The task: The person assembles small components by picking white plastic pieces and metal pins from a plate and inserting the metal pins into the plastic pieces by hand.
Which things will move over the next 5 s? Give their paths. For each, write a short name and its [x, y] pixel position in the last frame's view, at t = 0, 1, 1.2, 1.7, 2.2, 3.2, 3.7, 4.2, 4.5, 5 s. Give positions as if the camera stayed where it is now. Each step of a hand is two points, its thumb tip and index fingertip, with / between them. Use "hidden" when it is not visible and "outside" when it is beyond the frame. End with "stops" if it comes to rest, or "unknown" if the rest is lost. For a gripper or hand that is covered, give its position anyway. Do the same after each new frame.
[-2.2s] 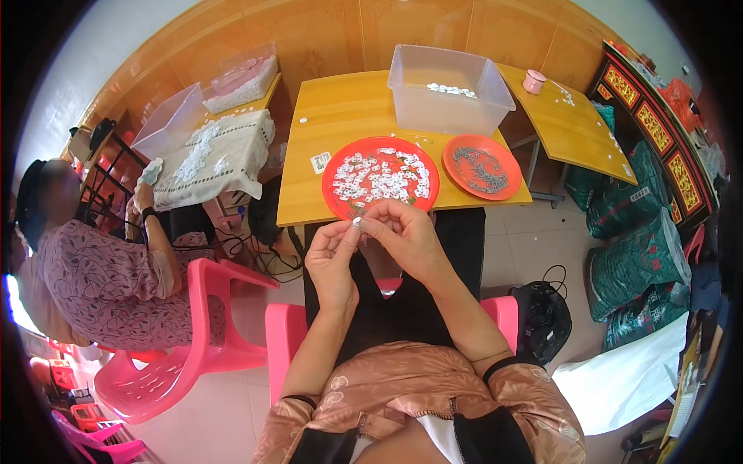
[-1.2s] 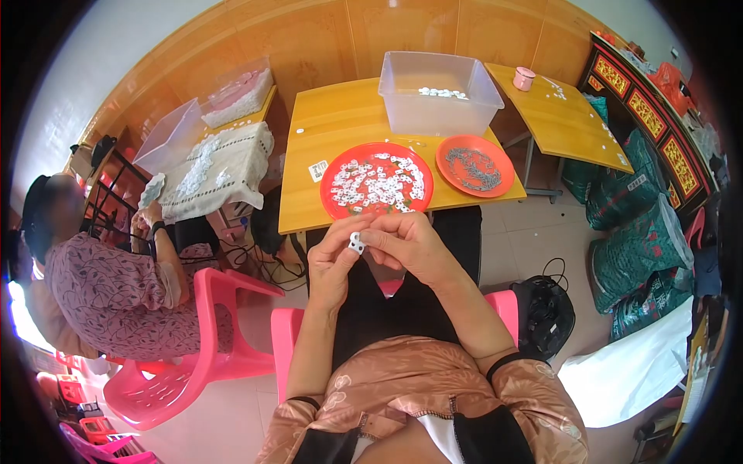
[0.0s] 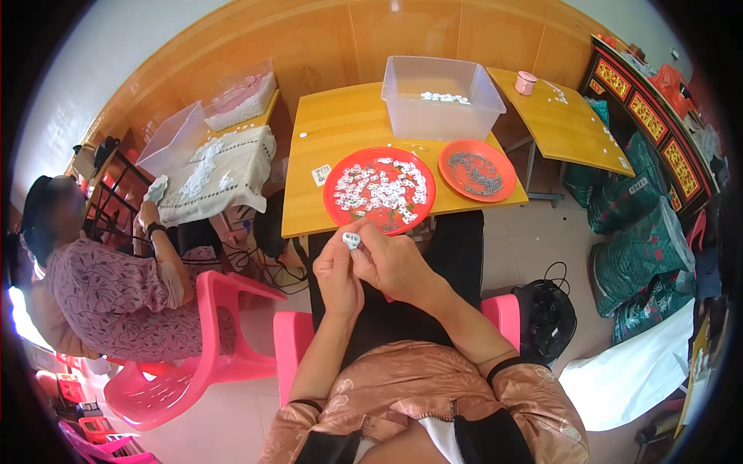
small white plastic piece: [351, 240] [344, 243] [345, 240] [349, 233] [374, 279] [394, 236] [391, 244] [389, 247] hidden hidden
left hand: [342, 241]/[356, 224] [331, 244]/[350, 227] [332, 241]/[351, 225] [350, 238]/[357, 220] [320, 238]/[318, 215] outside outside [510, 390]/[531, 395] [256, 410]/[277, 392] [321, 226]/[323, 235]
right hand: [357, 254]/[365, 235] [361, 251]/[356, 238] [360, 244]/[357, 240] [365, 231]/[368, 255] [383, 276]/[393, 286] [396, 236]/[400, 243] [392, 242]/[397, 248] [393, 249]/[399, 253] [397, 225]/[399, 244] [406, 221]/[406, 241]

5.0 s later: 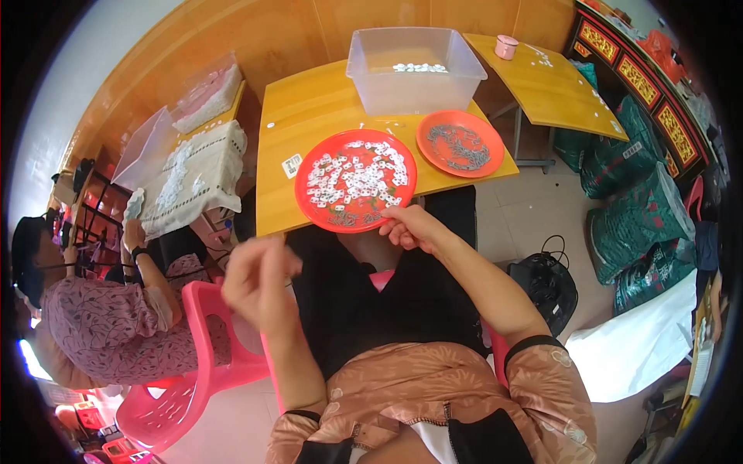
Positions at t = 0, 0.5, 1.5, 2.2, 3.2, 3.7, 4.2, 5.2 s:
left hand: [279, 240]/[283, 249] [227, 458]/[251, 424] outside/[242, 454] [338, 220]/[341, 210] [335, 209]/[343, 215] [345, 195]/[350, 198] [356, 174]/[364, 189] [388, 178]/[384, 174]
right hand: [385, 209]/[388, 230] [372, 249]/[381, 260] [367, 204]/[372, 202] [355, 210]/[361, 214] [353, 221]/[350, 215] [358, 198]/[356, 203] [377, 178]/[375, 179] [411, 156]/[409, 168]

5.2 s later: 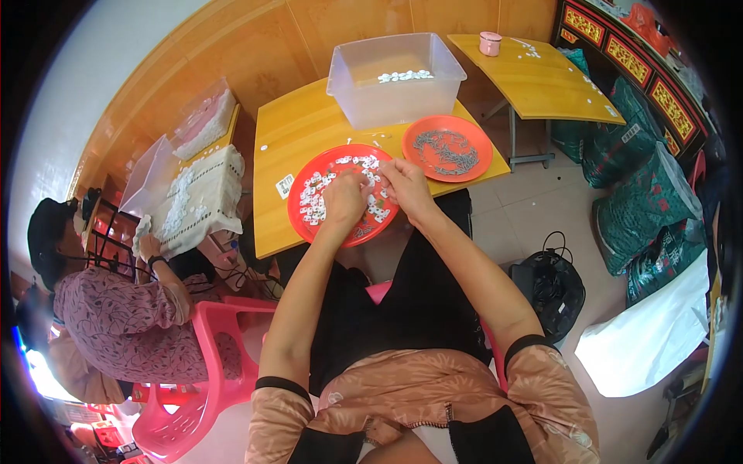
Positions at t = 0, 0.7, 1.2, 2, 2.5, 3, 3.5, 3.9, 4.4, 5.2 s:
small white plastic piece: hidden hidden [309, 244] [301, 253] [300, 254] [301, 247] [278, 247] [271, 248] [271, 249] [265, 252]
small metal pin: hidden hidden [308, 235] [303, 248] [303, 251] hidden hidden hidden hidden hidden
left hand: [370, 189]/[366, 186] [326, 207]/[332, 203] [306, 249]/[306, 238] [301, 255]/[299, 247] [304, 255]/[301, 251] [301, 250]/[298, 244] [277, 249]/[274, 245] [269, 251]/[267, 247] [271, 252]/[270, 247] [263, 256]/[261, 251]
right hand: [384, 165]/[384, 178] [351, 186]/[350, 193] [316, 232]/[311, 231] [313, 247]/[310, 244] [314, 251]/[312, 248] [324, 228]/[317, 223] [355, 191]/[354, 191] [330, 194]/[317, 193] [387, 160]/[374, 159] [390, 177]/[386, 172]

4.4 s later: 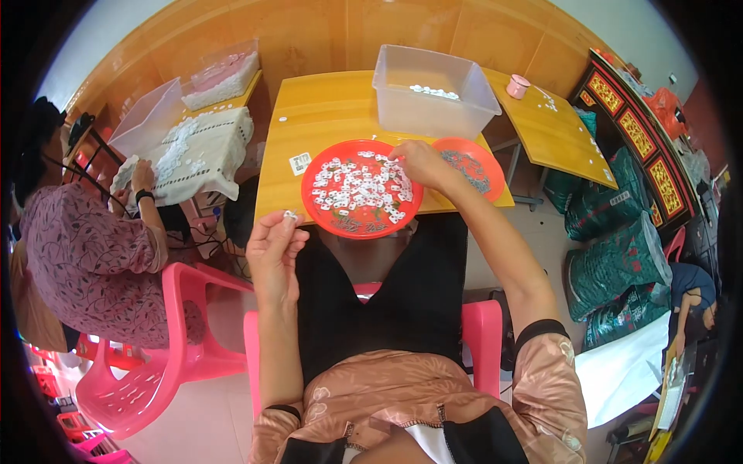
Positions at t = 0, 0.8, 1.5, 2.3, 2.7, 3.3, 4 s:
right hand: [408, 164]/[395, 159] [407, 180]/[404, 174] [404, 199]/[406, 188] [361, 177]/[347, 164] [385, 179]/[372, 165] [379, 183]/[376, 173] [438, 102]/[439, 101]

